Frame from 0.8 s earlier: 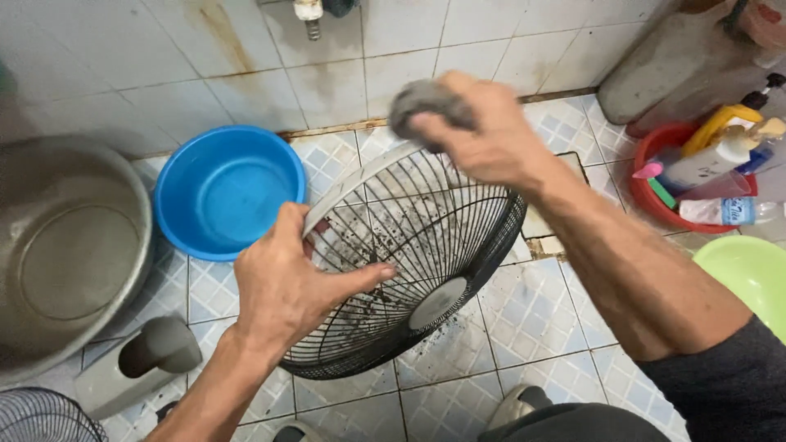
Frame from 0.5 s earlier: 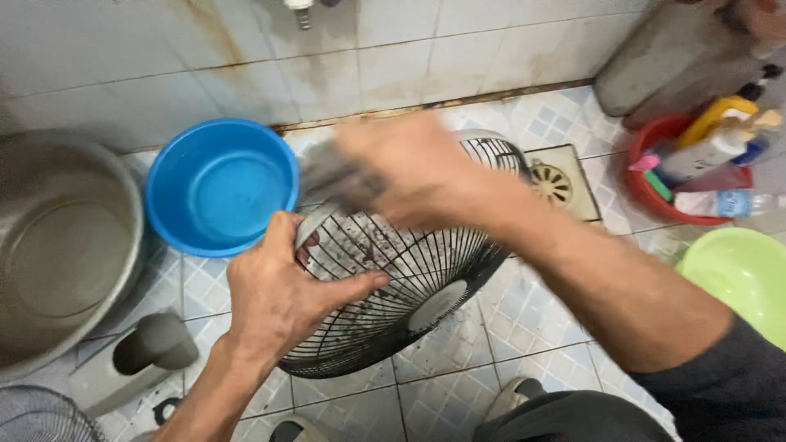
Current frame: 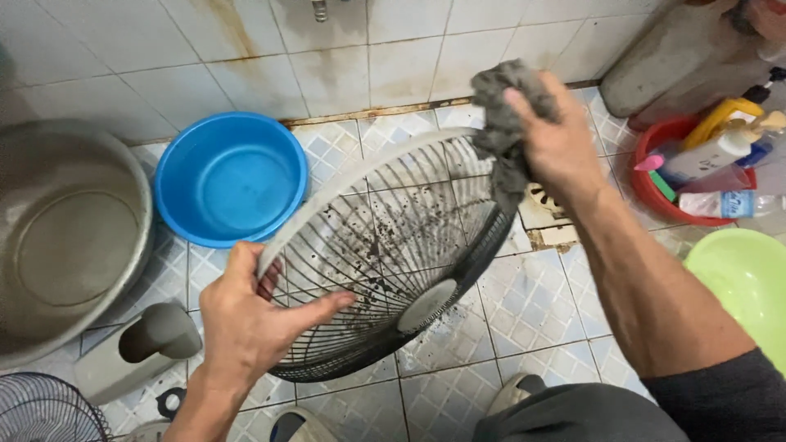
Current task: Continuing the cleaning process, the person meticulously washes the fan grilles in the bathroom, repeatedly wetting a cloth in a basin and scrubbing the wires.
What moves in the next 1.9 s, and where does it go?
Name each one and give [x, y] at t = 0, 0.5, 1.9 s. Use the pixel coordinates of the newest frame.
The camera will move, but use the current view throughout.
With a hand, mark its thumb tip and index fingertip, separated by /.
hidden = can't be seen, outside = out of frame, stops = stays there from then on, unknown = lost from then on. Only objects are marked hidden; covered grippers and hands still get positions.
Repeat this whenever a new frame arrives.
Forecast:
black wire fan grille with grey rim: [387, 255] [381, 257] [414, 236]
grey cleaning cloth: [506, 117] [368, 140] [488, 103]
left hand: [346, 303]/[271, 279] [343, 290]/[268, 268] [402, 253]/[349, 225]
right hand: [508, 91]/[500, 84] [348, 154]/[360, 142] [476, 95]/[481, 81]

